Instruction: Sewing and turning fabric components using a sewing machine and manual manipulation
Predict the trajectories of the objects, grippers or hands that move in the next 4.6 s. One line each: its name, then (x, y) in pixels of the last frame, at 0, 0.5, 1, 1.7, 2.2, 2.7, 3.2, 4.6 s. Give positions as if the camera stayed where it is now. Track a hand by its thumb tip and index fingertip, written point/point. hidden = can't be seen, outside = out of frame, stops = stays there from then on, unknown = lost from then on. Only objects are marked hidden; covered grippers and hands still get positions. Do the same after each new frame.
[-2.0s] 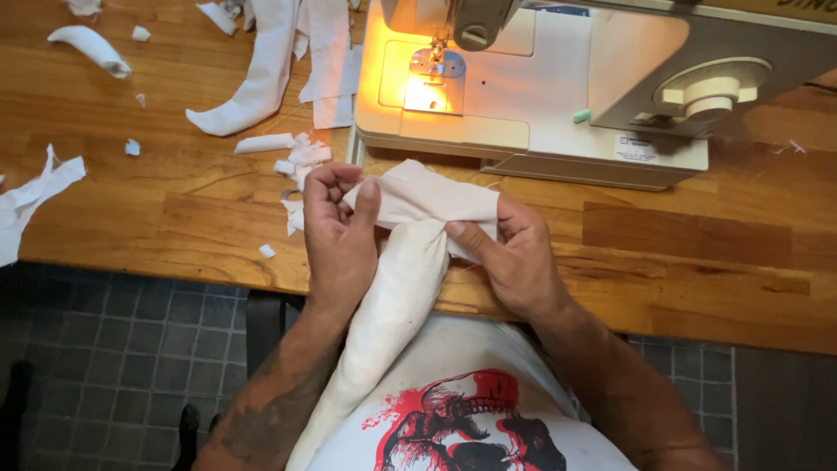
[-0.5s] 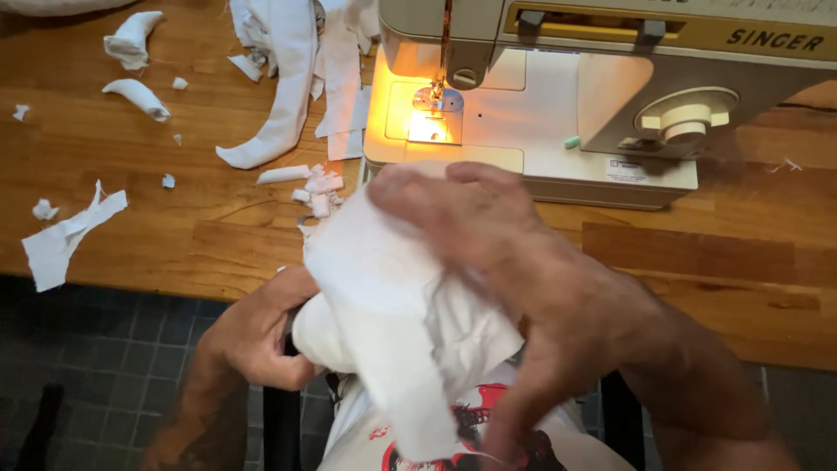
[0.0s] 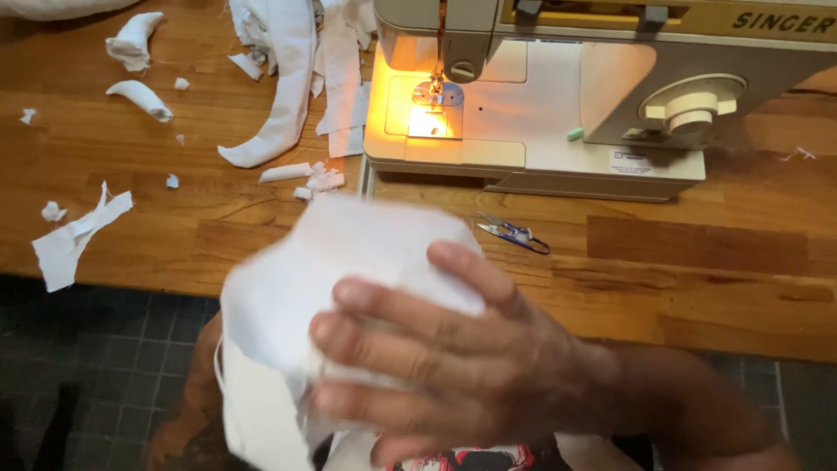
long stuffed white fabric limb: (320, 307) (384, 312) (380, 251) (236, 212) (302, 183) (289, 218) (287, 240) (268, 250)
left hand: (317, 351)/(353, 307) (306, 342)/(335, 304) (338, 331)/(362, 243) (372, 251)/(349, 277) (419, 245)/(408, 241) (365, 308)/(355, 258) (357, 301)/(333, 237) (349, 269)/(305, 243)
right hand: (376, 457)/(330, 393) (512, 440)/(490, 369) (426, 324)/(456, 192) (468, 244)/(461, 214) (397, 293)/(401, 229) (408, 283)/(389, 196) (445, 262)/(457, 265) (403, 249)/(410, 262)

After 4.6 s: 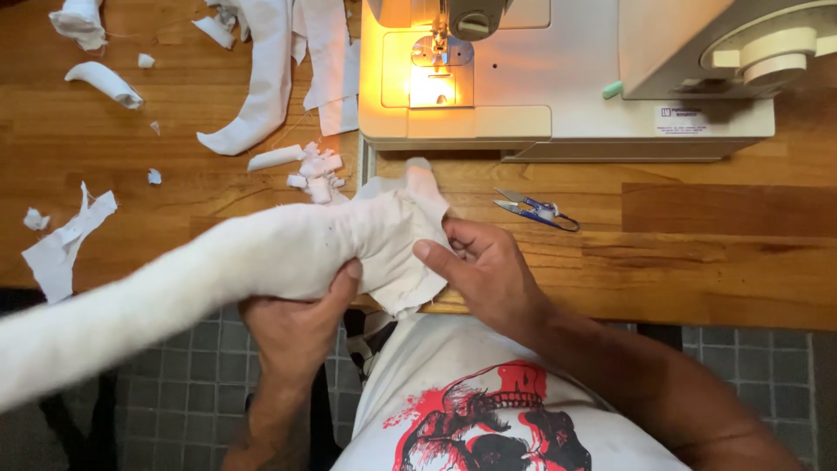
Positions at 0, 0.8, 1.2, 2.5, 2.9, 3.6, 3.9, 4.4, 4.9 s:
long stuffed white fabric limb: (262, 255) (312, 283) (303, 291) (432, 232) (453, 233) (584, 227) (540, 255) (472, 306) (451, 301)
left hand: (352, 264)/(302, 240) (390, 247)/(329, 209) (407, 250)/(343, 207) (429, 305)/(420, 267) (447, 309)/(425, 283) (319, 323)/(339, 284) (429, 286)/(382, 259) (403, 283)/(366, 242) (384, 284)/(388, 225)
right hand: (409, 243)/(418, 256) (428, 260)/(453, 284) (430, 261)/(454, 282) (426, 276)/(436, 230) (445, 255)/(454, 214) (564, 239)/(616, 202) (524, 277)/(572, 219) (400, 256)/(401, 195) (431, 309)/(416, 219)

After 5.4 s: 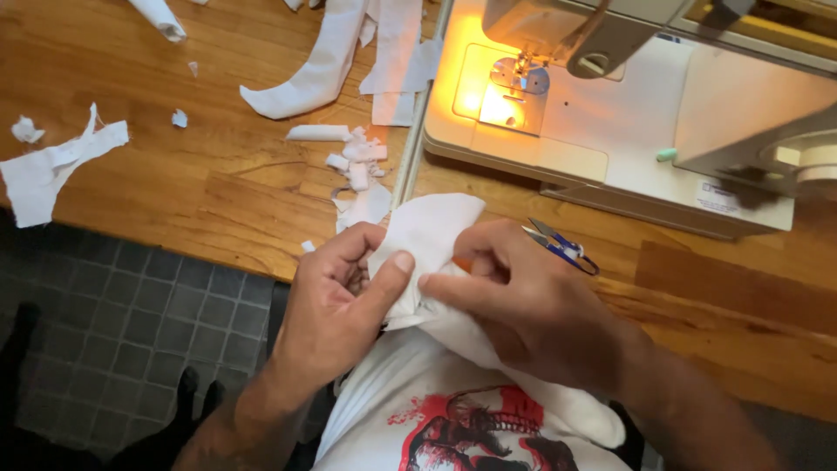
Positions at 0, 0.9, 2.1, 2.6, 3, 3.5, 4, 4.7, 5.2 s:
long stuffed white fabric limb: (451, 314) (462, 314) (460, 305) (442, 287) (450, 297) (443, 294) (422, 288) (444, 255) (444, 255)
bunch of small white fabric clippings: (358, 160) (338, 148) hidden hidden hidden hidden hidden hidden hidden
left hand: (407, 261)/(404, 270) (378, 288)/(375, 279) (387, 186)/(396, 189) (399, 269)/(406, 267) (402, 360)/(423, 333) (390, 314)/(385, 309) (296, 250)/(312, 247) (49, 94)/(51, 85) (54, 20)/(42, 18)
right hand: (463, 289)/(428, 286) (348, 155)/(347, 159) (392, 260)/(384, 234) (400, 324)/(410, 301) (337, 208)/(323, 194) (304, 221)/(309, 227) (230, 8)/(237, 4) outside outside

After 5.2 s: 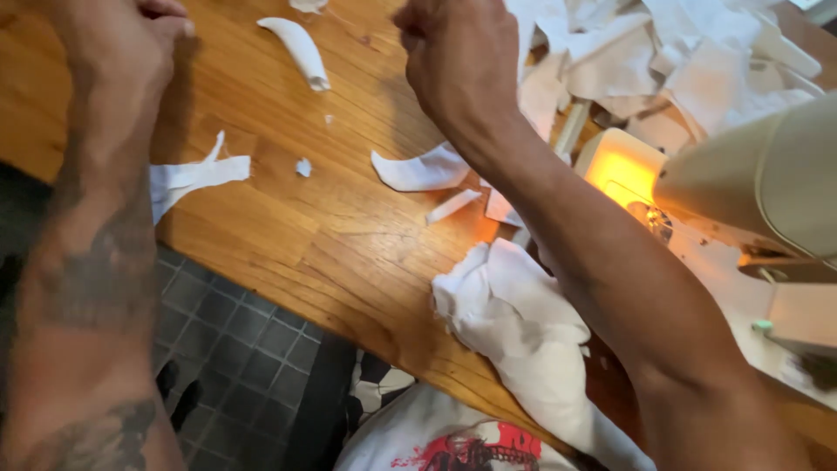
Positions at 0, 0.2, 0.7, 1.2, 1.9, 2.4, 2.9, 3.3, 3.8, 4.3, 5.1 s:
long stuffed white fabric limb: (536, 360) (536, 360) (548, 375) (531, 366) (514, 361) (510, 365) (493, 355) (499, 367) (517, 365) (525, 339) (488, 289)
long flat white fabric strip: (536, 105) (536, 105) (536, 105) (536, 105) (536, 105) (536, 105) (536, 105) (536, 105) (536, 105) (536, 105) (511, 138)
tiny white fabric scrap: (273, 55) (344, 84) hidden hidden hidden hidden hidden hidden hidden hidden hidden
small folded white fabric scrap: hidden hidden (627, 316) (643, 334) (585, 321) (571, 300) (559, 405) (572, 356) hidden hidden hidden
left hand: (197, 31)/(190, 29) (357, 86)/(323, 66) (570, 324)/(561, 273) (544, 312)/(542, 312) (509, 305)/(503, 312) (515, 298)/(506, 298) (538, 327)/(492, 355) (540, 329)/(518, 338) (552, 345)/(537, 341) (558, 338)/(546, 337) (538, 76)/(527, 61)
right hand: (421, 44)/(397, 37) (380, 135)/(377, 119) (641, 305)/(654, 296) (670, 347)/(682, 345) (605, 338)/(629, 344) (577, 318)/(596, 324) (557, 447)/(564, 455) (575, 401)/(587, 401) (540, 375)/(546, 348) (517, 379)/(553, 338) (515, 335)/(523, 312)

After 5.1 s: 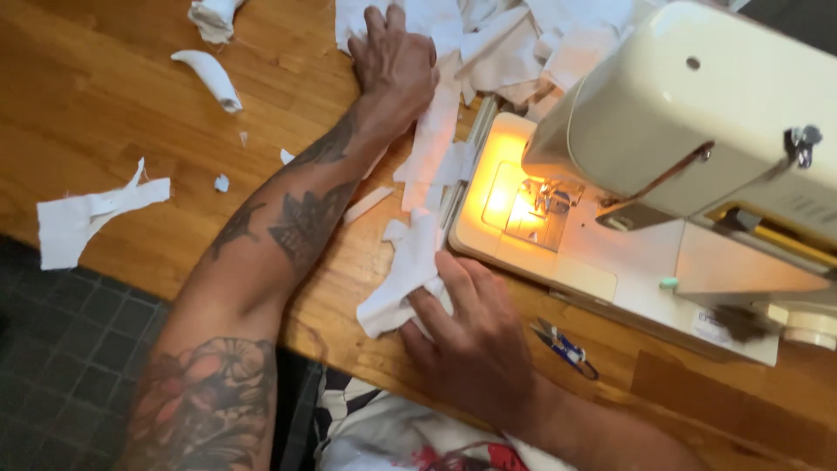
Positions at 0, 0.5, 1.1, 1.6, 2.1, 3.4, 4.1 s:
long stuffed white fabric limb: (418, 281) (423, 280) (419, 284) (415, 282) (422, 279) (494, 377) (493, 370)
long flat white fabric strip: (434, 137) hidden hidden hidden hidden (313, 156) (313, 156)
small rolled white fabric strip: (368, 203) (357, 187) (345, 171) stops
right hand: (406, 311)/(412, 288) (421, 310)/(423, 290) (415, 313)/(421, 295) (411, 311)/(417, 295) (413, 311)/(418, 288) (445, 313)/(468, 292) (482, 284)/(485, 263)

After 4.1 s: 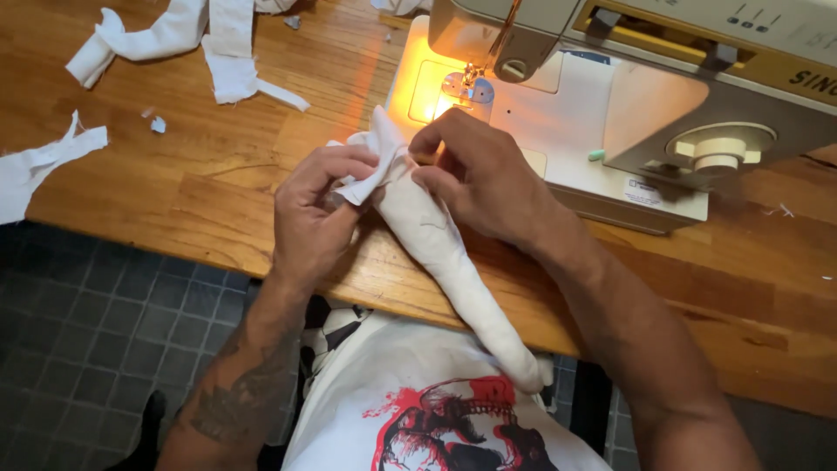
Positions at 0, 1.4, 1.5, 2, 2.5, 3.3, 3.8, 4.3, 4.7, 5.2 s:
long stuffed white fabric limb: (438, 249) (439, 259) (439, 250) (446, 245) (459, 265) (463, 293) (454, 293) (449, 305) (439, 302) (425, 284)
left hand: (389, 184)/(370, 174) (379, 148)/(372, 157) (384, 170)/(364, 136) (407, 199)/(400, 170) (425, 219)/(414, 170) (428, 231)/(415, 173) (410, 229)/(399, 199) (420, 253)/(402, 200) (403, 246)/(398, 217) (382, 225)/(386, 203)
right hand: (417, 167)/(415, 144) (410, 187)/(428, 183) (423, 190)/(405, 174) (433, 178)/(428, 173) (408, 216)/(411, 205) (428, 254)/(424, 218) (415, 236)/(419, 199) (413, 245)/(411, 221) (402, 251)/(406, 212) (401, 226)/(396, 197)

